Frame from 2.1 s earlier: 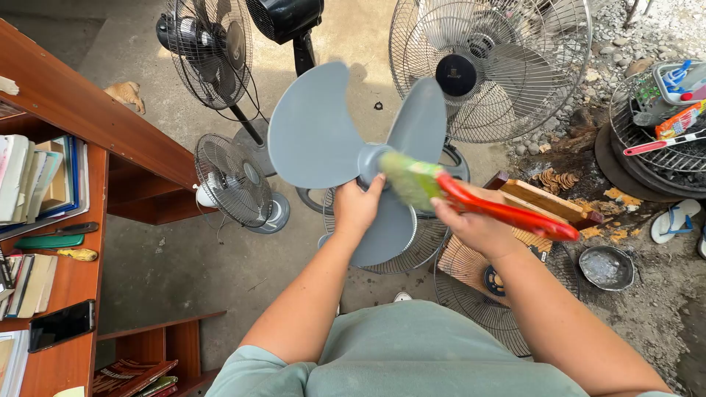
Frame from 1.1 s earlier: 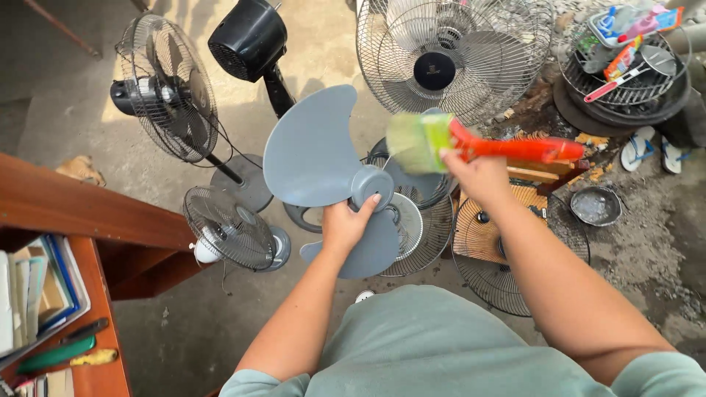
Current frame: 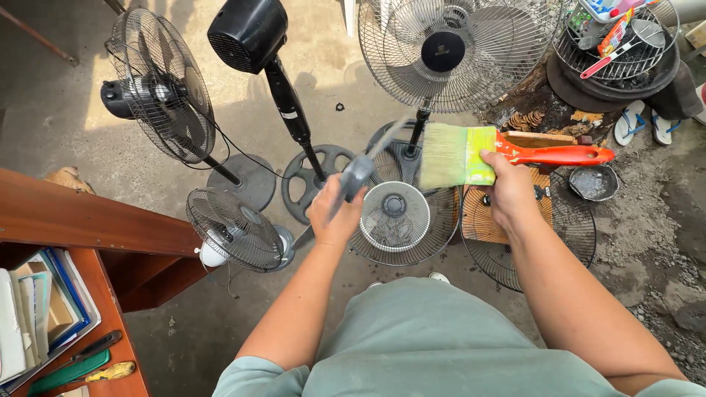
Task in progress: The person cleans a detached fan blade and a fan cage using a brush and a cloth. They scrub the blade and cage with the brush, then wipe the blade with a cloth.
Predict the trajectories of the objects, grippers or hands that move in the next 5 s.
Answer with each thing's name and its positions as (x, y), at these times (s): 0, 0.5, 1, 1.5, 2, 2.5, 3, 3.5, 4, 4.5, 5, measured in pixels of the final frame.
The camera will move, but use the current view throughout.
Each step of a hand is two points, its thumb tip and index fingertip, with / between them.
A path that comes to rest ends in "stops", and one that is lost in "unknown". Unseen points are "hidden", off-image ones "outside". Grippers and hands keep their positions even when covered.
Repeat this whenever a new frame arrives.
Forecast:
gray three-bladed fan propeller: (355, 176) (364, 167) (378, 171) (381, 168) (383, 174) (392, 152) (363, 164) (357, 162) (369, 152) (376, 151) (386, 162)
red-handled paintbrush: (503, 154) (465, 151) (445, 180) (454, 182) (457, 165) (458, 131) (438, 131) (470, 131) (415, 176) (434, 165) (437, 173)
left hand: (363, 192)/(342, 182) (354, 184)/(354, 180) (369, 182)/(371, 175) (369, 178)/(371, 173) (370, 184)/(372, 186) (359, 204)/(360, 193) (377, 183)/(370, 176) (351, 173)/(359, 169) (360, 170)/(368, 172) (368, 167)/(374, 173) (381, 172)/(385, 196)
right hand: (488, 155)/(480, 154) (448, 170)/(458, 159) (450, 175)/(432, 171) (443, 193)/(430, 187) (446, 158)/(428, 159) (450, 127)/(439, 117) (425, 133)/(409, 127) (442, 141)/(440, 128) (417, 188)/(422, 172) (422, 184)/(428, 165) (424, 185)/(429, 167)

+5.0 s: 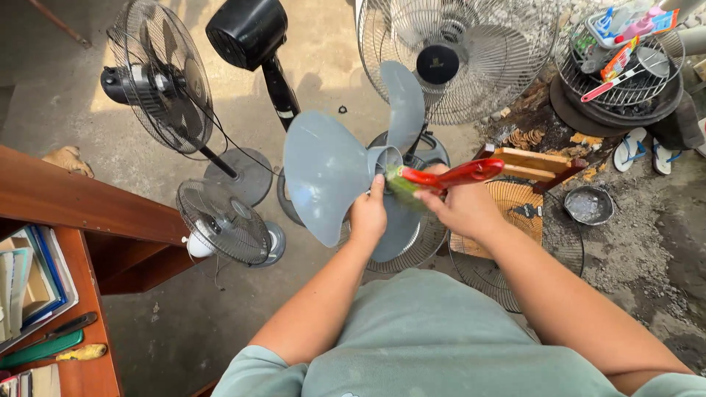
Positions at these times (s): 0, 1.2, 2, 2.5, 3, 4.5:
gray three-bladed fan propeller: (385, 164) (375, 160) (382, 159) (374, 161) (371, 163) (361, 178)
red-handled paintbrush: (434, 180) (428, 180) (439, 186) (463, 160) (447, 159) (393, 160)
left hand: (379, 174)/(382, 199) (371, 173)/(374, 184) (376, 175)/(374, 180) (364, 173)/(372, 193) (364, 170)/(359, 170) (350, 171)/(342, 173)
right hand: (420, 190)/(426, 173) (425, 187)/(432, 173) (421, 198)/(427, 181) (435, 178)/(442, 160) (433, 171)/(440, 155) (394, 172)/(396, 162)

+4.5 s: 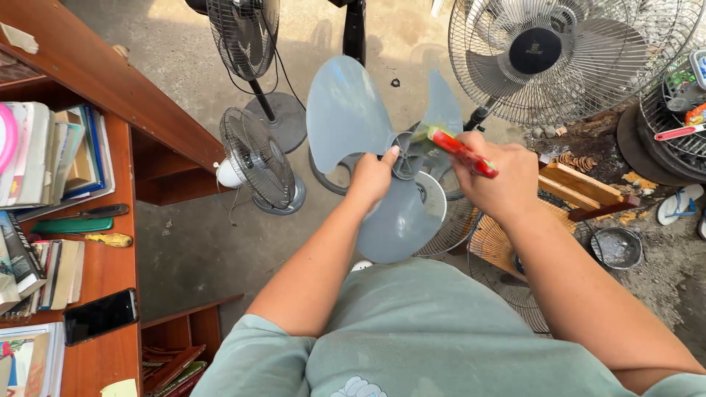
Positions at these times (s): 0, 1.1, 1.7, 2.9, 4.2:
gray three-bladed fan propeller: (404, 156) (418, 163) (411, 159) (412, 162) (413, 156)
red-handled paintbrush: (450, 144) (464, 156) (463, 162) (482, 154) (490, 155)
left hand: (396, 145)/(385, 144) (414, 150)/(401, 149) (407, 150)/(394, 160) (409, 153)/(390, 163) (406, 145)/(404, 153)
right hand: (446, 158)/(454, 147) (449, 166)/(462, 152) (455, 174)/(467, 162) (473, 165)/(481, 153) (469, 165)/(482, 150)

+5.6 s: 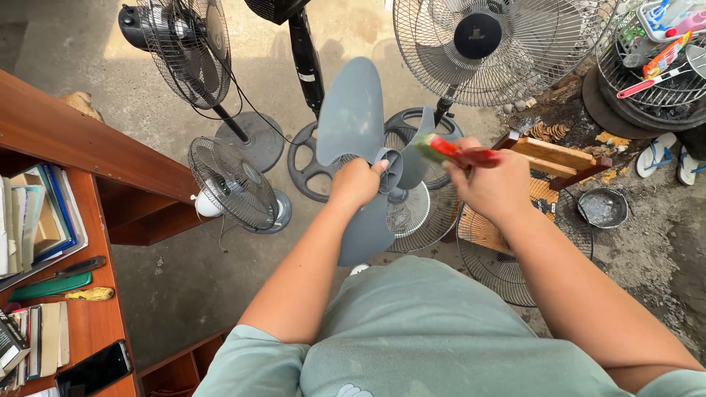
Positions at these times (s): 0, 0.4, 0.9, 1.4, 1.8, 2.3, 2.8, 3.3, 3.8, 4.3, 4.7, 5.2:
gray three-bladed fan propeller: (387, 169) (388, 159) (382, 151) (421, 141) (406, 132) (406, 133) (380, 175) (351, 211) (368, 136) (345, 186) (361, 182) (367, 186)
red-handled paintbrush: (451, 151) (443, 159) (437, 158) (435, 161) (428, 148) (435, 152) (412, 147) (326, 159) (343, 130) (278, 113) (350, 130) (367, 125)
left hand: (386, 160)/(369, 173) (386, 151)/(364, 165) (383, 145)/(361, 149) (417, 130)/(394, 101) (390, 152)/(381, 167) (395, 151)/(406, 162) (379, 176)/(385, 186) (384, 196)/(392, 201) (388, 174)/(398, 179) (355, 166)/(366, 169) (356, 178)/(368, 187) (360, 182)/(360, 188)
right hand: (440, 167)/(449, 154) (433, 175)/(445, 158) (444, 180)/(455, 161) (429, 186)/(428, 169) (421, 175)/(421, 158) (425, 182)/(423, 165) (401, 169)/(416, 157) (337, 189)/(347, 185) (262, 181)/(265, 176) (323, 147)/(320, 143) (362, 154)/(366, 144) (378, 149)/(386, 137)

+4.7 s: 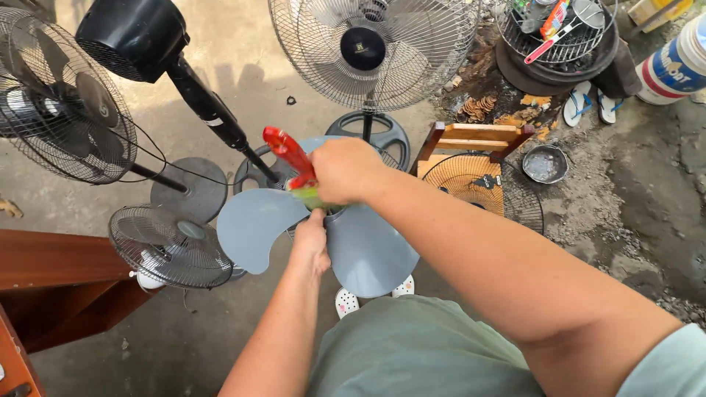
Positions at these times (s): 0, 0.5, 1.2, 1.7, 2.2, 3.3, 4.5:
gray three-bladed fan propeller: (327, 210) (333, 211) (333, 207) (333, 206) (337, 209) (329, 186) (305, 178)
red-handled paintbrush: (300, 171) (315, 161) (327, 181) (329, 184) (338, 173) (366, 197) (361, 163)
left hand: (320, 207)/(334, 212) (325, 211)/(327, 214) (322, 210)/(320, 214) (320, 204)/(322, 216) (321, 209)/(322, 216) (314, 171)/(316, 168) (316, 191)/(312, 207)
right hand: (318, 192)/(320, 179) (333, 181)/(338, 167) (340, 180)/(329, 175) (344, 181)/(336, 179) (348, 175)/(346, 169) (365, 217)/(361, 208) (353, 176)/(363, 162)

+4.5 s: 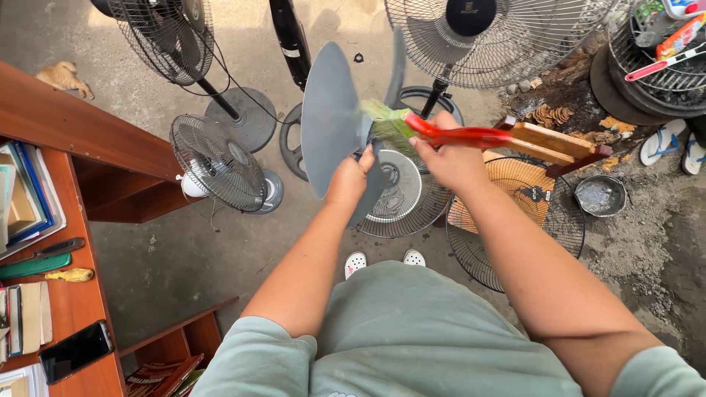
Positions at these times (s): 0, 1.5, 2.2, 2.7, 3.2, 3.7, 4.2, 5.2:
red-handled paintbrush: (428, 131) (419, 135) (402, 136) (440, 121) (415, 139) (407, 134) (441, 121) (451, 151)
left hand: (370, 148)/(360, 164) (374, 148)/(355, 146) (363, 155)/(348, 146) (358, 151)/(341, 146) (370, 158)/(352, 153) (371, 154)/(354, 146) (355, 151)/(340, 144) (351, 140)/(344, 129)
right hand: (416, 142)/(431, 131) (412, 151)/(429, 143) (399, 156)/(411, 148) (425, 138)/(440, 132) (403, 154)/(414, 140) (412, 151)/(423, 139) (424, 137)/(435, 125) (425, 156)/(438, 141)

